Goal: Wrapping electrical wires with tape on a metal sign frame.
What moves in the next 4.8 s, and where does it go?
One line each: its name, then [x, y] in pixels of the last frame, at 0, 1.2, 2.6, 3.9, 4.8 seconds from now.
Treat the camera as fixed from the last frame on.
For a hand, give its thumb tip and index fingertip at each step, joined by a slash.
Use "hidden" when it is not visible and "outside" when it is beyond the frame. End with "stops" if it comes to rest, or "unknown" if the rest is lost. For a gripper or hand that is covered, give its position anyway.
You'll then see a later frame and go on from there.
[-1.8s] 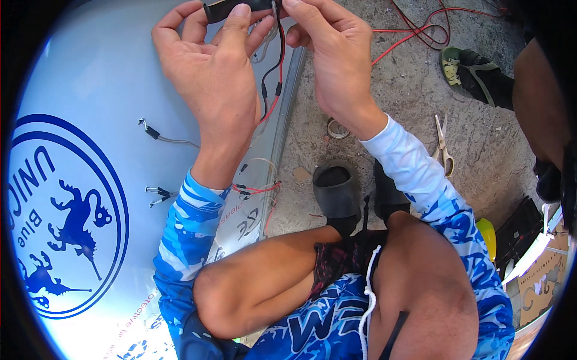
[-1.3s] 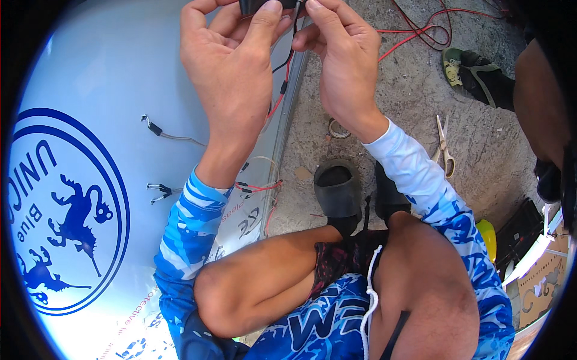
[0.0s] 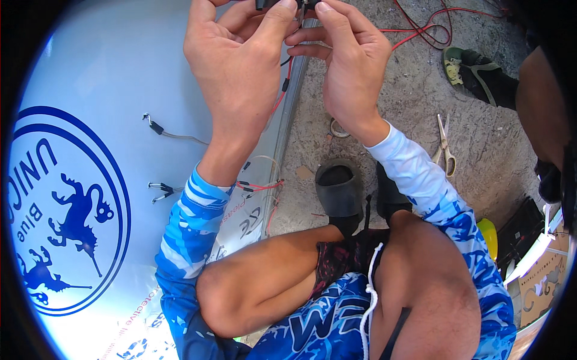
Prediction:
strip of black electrical tape: [272, 4] [259, 7] [257, 9] [252, 7] [270, 12]
left hand: outside [264, 4]/[234, 2] [267, 12]/[220, 2] [260, 10]/[219, 1] [292, 16]/[237, 3]
right hand: [322, 3]/[299, 2] [315, 15]/[301, 2] outside/[273, 3] outside [299, 11]/[287, 5]

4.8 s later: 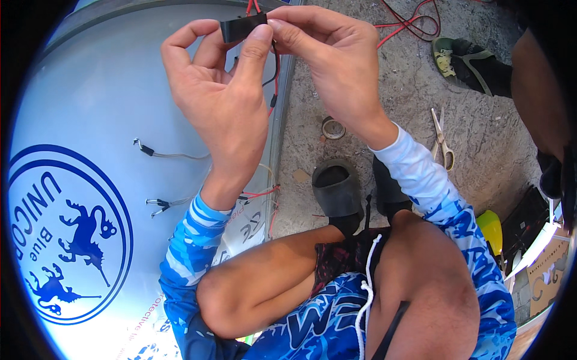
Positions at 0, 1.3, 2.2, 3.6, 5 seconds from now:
red, black and clear wire bundle: [275, 76] [267, 32] [274, 75] [280, 74] [279, 76]
strip of black electrical tape: [242, 28] [295, 16] [296, 16] [277, 16] [261, 19]
left hand: [262, 30]/[208, 24] [260, 28]/[258, 28] [278, 33]/[274, 23] [295, 34]/[288, 26] [232, 13]/[238, 14]
right hand: [270, 22]/[259, 17] [280, 8]/[273, 11] [287, 12]/[268, 8] [284, 17]/[269, 22] [284, 6]/[268, 10]

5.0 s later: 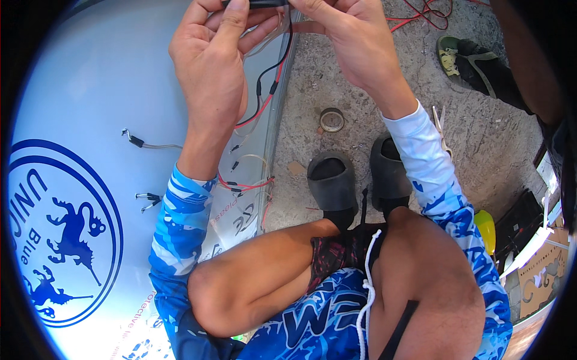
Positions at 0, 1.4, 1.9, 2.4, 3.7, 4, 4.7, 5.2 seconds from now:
red, black and clear wire bundle: [279, 63] [270, 62] [275, 62] [266, 60] [271, 60] [270, 61] [269, 61] [275, 62]
strip of black electrical tape: [261, 3] [255, 2] outside outside outside outside outside outside
left hand: outside outside outside [244, 1]/[237, 1] [275, 10]/outside [282, 23]/[271, 7] [265, 19]/[261, 4] [278, 18]/[272, 6]
right hand: outside outside outside outside outside/[270, 2] outside outside outside

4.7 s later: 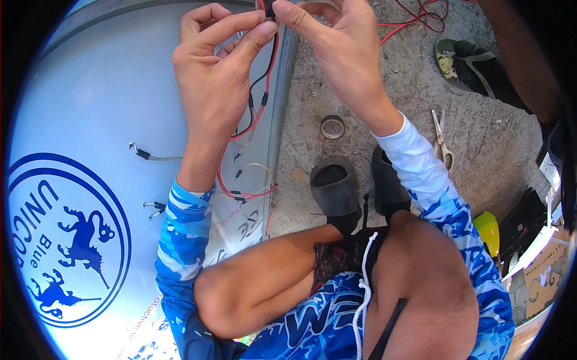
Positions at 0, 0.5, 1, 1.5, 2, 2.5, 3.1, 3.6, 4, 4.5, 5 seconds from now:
red, black and clear wire bundle: [268, 74] [273, 75] [270, 75] [267, 75] [263, 78] [259, 76] [273, 27] [247, 129] [255, 119] [246, 129] [230, 138]
strip of black electrical tape: [270, 9] [276, 9] [270, 15] [256, 14] [252, 14] [246, 15] [267, 3] [306, 11] [309, 12] [303, 6] [293, 3]
left hand: [262, 33]/[258, 18] [274, 31]/[268, 19] [271, 28]/[269, 23] [256, 27]/[247, 17] [230, 23]/[232, 12] [221, 21]/[231, 13] [289, 22]/[279, 13] [297, 21]/[282, 10] [297, 19]/[293, 9] [293, 17]/[288, 9] [285, 18]/[273, 6]
right hand: [275, 5]/outside [285, 7]/[274, 8] outside [273, 8]/[269, 1] [272, 11]/[261, 6] [257, 12]/[248, 11] [273, 1]/[270, 11] [323, 2]/[321, 0] [321, 7]/[317, 4] [313, 8]/[313, 4] [332, 0]/outside

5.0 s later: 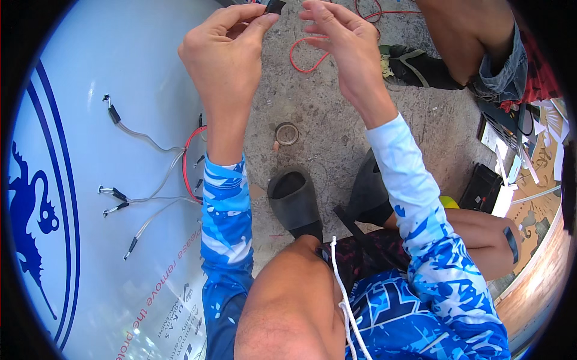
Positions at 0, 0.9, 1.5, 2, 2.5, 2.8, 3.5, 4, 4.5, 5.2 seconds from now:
red, black and clear wire bundle: [198, 130] [255, 50] [257, 65] [257, 52] [256, 56] [257, 54] [196, 132] [205, 127] [245, 68] [245, 68]
strip of black electrical tape: [274, 7] [265, 9] [265, 10] [261, 8] [260, 8] [260, 9] [264, 8] [274, 12] hidden hidden
strip of black electrical tape: [511, 245] [511, 245] [511, 245] [511, 245] [511, 245] [511, 245] [511, 245] [511, 245] [511, 245] [503, 273]
left hand: [266, 18]/[257, 9] [264, 19]/[254, 11] [268, 24]/[262, 10] [256, 19]/[253, 12] [251, 18]/[247, 13] [259, 15]/[262, 15] [260, 17]/[255, 5] [261, 21]/[256, 9] [479, 241]/[499, 215] [470, 242]/[481, 238]
right hand: [305, 6]/[296, 10] [273, 3]/[272, 3] outside/[258, 3] [265, 1]/[251, 11] [243, 8]/[242, 16] outside/[243, 6] outside [290, 4]/[275, 8] [367, 87]/[357, 85] [353, 103]/[345, 103]

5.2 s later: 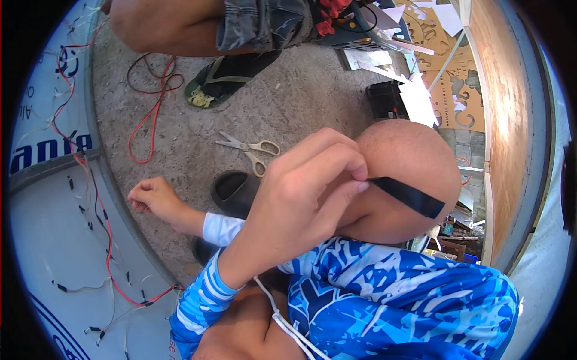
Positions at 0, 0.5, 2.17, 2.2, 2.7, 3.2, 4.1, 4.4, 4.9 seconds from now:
red, black and clear wire bundle: [99, 200] [99, 200] [102, 196] [102, 197] [104, 195] [102, 198] [100, 200] [100, 201] [109, 259]
strip of black electrical tape: [408, 195] hidden [64, 177] [65, 177] [71, 166] [69, 170] [67, 173] [67, 176] [80, 168]
left hand: [356, 185]/[360, 174] [423, 324]/[423, 315] [65, 177]/[56, 201] [65, 177]/[56, 201] [71, 165]/[60, 188] [68, 170]/[58, 192] [68, 166]/[57, 185] [66, 163]/[60, 177] [110, 159]/[101, 163]
right hand: [194, 149]/[191, 154] [134, 157]/[132, 162] [82, 174]/[87, 166] [82, 174]/[87, 166] [82, 173]/[86, 167] [81, 174]/[85, 168] [83, 176]/[77, 163] [83, 175]/[76, 164] [81, 165]/[85, 156]

